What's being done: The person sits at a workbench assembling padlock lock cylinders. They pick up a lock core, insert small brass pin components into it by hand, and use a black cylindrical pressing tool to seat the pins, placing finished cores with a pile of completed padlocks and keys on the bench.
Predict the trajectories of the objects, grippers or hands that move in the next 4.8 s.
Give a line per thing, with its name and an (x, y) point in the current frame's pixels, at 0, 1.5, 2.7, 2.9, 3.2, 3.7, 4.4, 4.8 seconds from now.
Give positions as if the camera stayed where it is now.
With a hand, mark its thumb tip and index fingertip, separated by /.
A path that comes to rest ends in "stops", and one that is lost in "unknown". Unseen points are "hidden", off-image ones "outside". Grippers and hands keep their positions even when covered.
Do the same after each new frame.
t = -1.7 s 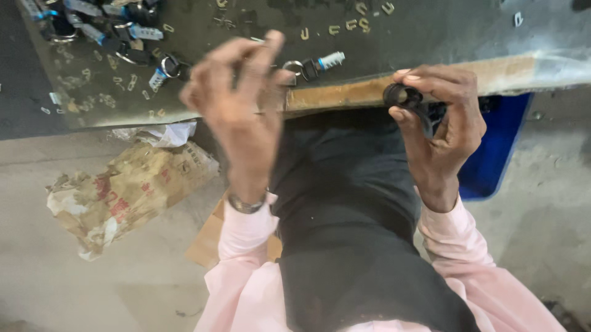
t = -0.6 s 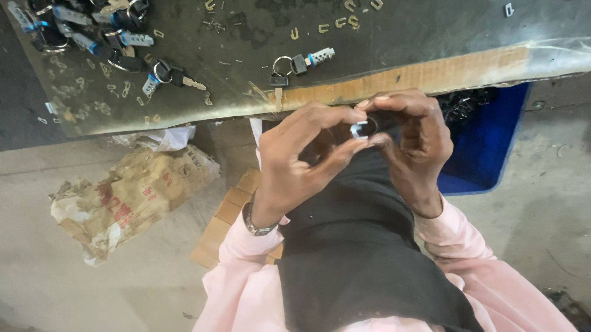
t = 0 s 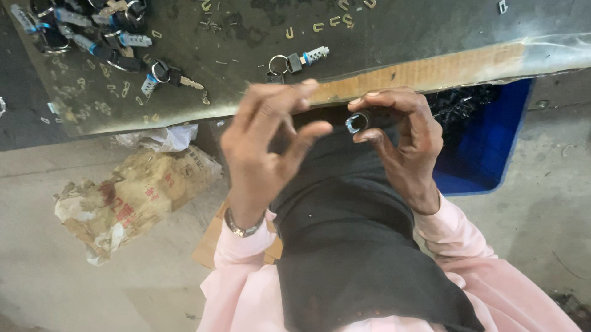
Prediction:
black cylindrical lock housing: (359, 122) (371, 119) (401, 140) (396, 140) (389, 142) (381, 157) hidden hidden
lock core with keys: (303, 59) (305, 59) (357, 134) (352, 131) (350, 139) hidden hidden hidden
left hand: (333, 123)/(307, 83) (294, 70)/(290, 55) (347, 145)/(357, 145) (343, 142)/(352, 140) (345, 145)/(348, 142) (363, 162)/(368, 161) (138, 34)/(117, 20) (163, 16)/(156, 4)
right hand: (355, 129)/(374, 97) (360, 128)/(379, 101) (423, 128)/(425, 117) (417, 131)/(420, 119) (408, 126)/(414, 125) (379, 127)/(389, 143) (454, 122)/(462, 110) (315, 160)/(305, 148)

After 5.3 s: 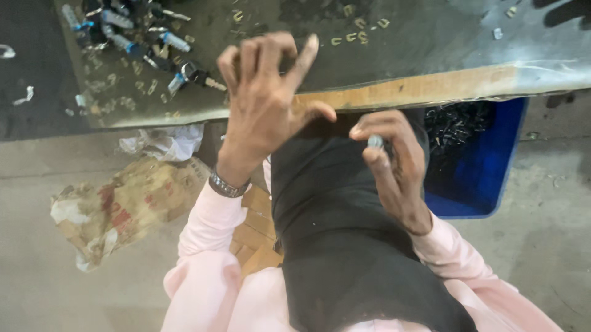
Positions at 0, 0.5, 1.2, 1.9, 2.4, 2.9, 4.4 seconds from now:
lock core with keys: (375, 144) (366, 145) (384, 139) (379, 143) (359, 134) (359, 120) hidden
small brass clip: hidden (317, 131) (372, 138) (377, 134) hidden hidden hidden
left hand: (336, 111)/(309, 42) (316, 134)/(310, 126) (361, 141)/(360, 130) (371, 141)/(372, 129) (364, 144)/(362, 127) (337, 133)/(362, 107) (362, 160)/(369, 157)
right hand: (371, 148)/(362, 142) (358, 153)/(370, 131) (394, 146)/(379, 130) (379, 152)/(388, 142) (516, 47)/(523, 51) (549, 5)/outside (386, 131)/(390, 147)

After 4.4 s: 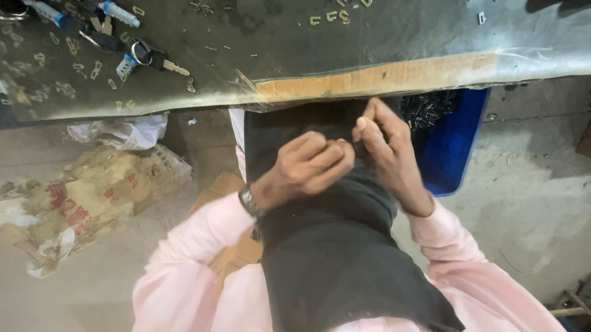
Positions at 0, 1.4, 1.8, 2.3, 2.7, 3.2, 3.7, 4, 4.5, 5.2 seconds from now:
lock core with keys: (138, 57) (361, 126) (422, 141) (434, 118) (382, 111) (377, 116) (375, 117) (357, 112) (352, 122) (351, 142)
small brass clip: hidden hidden hidden (316, 112) (322, 113) (336, 106) (351, 117) (347, 113) (347, 114) hidden
left hand: (341, 148)/(349, 146) (336, 81)/(311, 29) (311, 109)/(306, 98) (307, 112)/(305, 101) (316, 113)/(314, 99) (332, 113)/(329, 97) (343, 121)/(336, 107) (340, 118)/(332, 106) (343, 118)/(337, 109) (349, 146)/(348, 127)
right hand: (366, 117)/(369, 134) (365, 100)/(358, 102) (403, 144)/(419, 114) (453, 117)/(429, 95) (377, 123)/(376, 95) (379, 126)/(365, 109) (363, 125)/(379, 116) (370, 116)/(362, 109) (363, 125)/(363, 117) (364, 147)/(386, 122)

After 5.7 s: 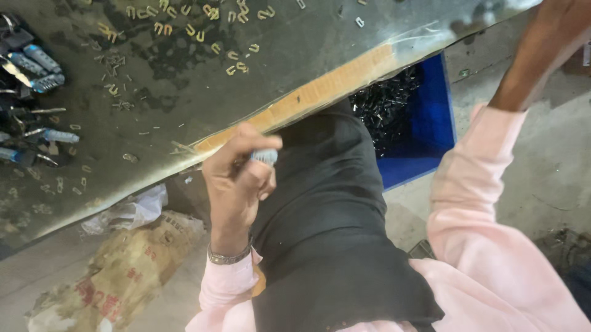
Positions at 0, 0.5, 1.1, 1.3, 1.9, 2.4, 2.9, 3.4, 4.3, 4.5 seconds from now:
lock core with keys: (262, 157) (278, 155) (293, 159) (295, 159) (364, 139) (408, 127) hidden hidden hidden hidden
black cylindrical lock housing: hidden hidden (333, 143) (329, 149) (318, 164) (434, 126) hidden hidden hidden hidden
small brass clip: hidden hidden hidden hidden hidden hidden hidden hidden (259, 155) (273, 151)
left hand: (262, 165)/(272, 143) (271, 162)/(288, 163) (285, 164)/(291, 160) (288, 164)/(288, 159) (300, 173)/(300, 169) (178, 143)/(165, 132) (84, 106)/(58, 98) (261, 99)/(221, 56) (262, 158)/(249, 152) (271, 158)/(257, 144)

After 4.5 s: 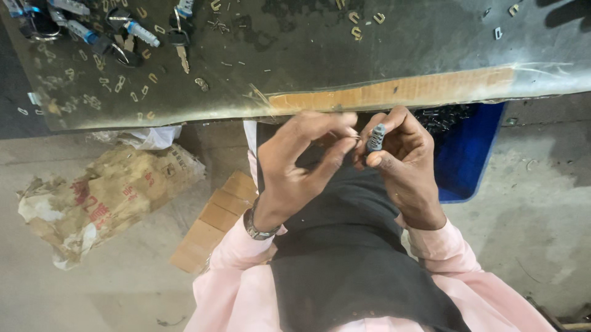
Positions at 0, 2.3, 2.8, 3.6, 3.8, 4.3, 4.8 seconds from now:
lock core with keys: (375, 140) (313, 146) (316, 133) (373, 156) (372, 159) (423, 164) hidden
black cylindrical lock housing: hidden hidden (444, 123) (397, 155) (392, 157) (448, 169) hidden
lock core with keys: (181, 23) (181, 23) (181, 23) (181, 23) (181, 23) (181, 23) (196, 28)
left hand: (348, 143)/(346, 124) (304, 161)/(325, 115) (315, 151)/(333, 151) (363, 157)/(348, 160) (363, 161)/(355, 160) (342, 154)/(338, 127) (220, 20)/(199, 19)

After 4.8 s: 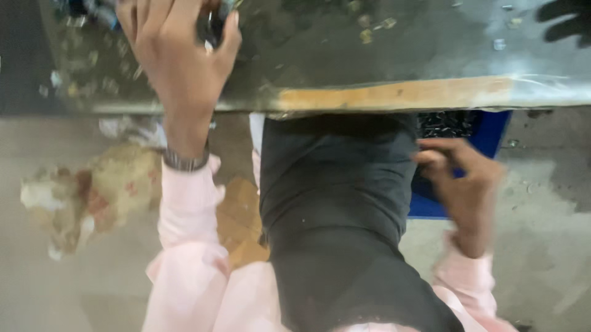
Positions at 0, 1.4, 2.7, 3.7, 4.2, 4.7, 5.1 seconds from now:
lock core with keys: (218, 18) (405, 115) (383, 125) (376, 131) (375, 130) (379, 147) (378, 164)
left hand: (240, 15)/(221, 12) (355, 136)/(355, 120) (360, 132)/(359, 114) (364, 132)/(361, 121) (361, 132)/(358, 120) (370, 153)/(373, 127) (374, 176)/(369, 154)
right hand: (426, 148)/(431, 138) (414, 121)/(385, 123) (394, 130)/(376, 127) (386, 138)/(378, 134) (384, 136)/(378, 132) (385, 148)/(382, 147) (559, 86)/(577, 76)

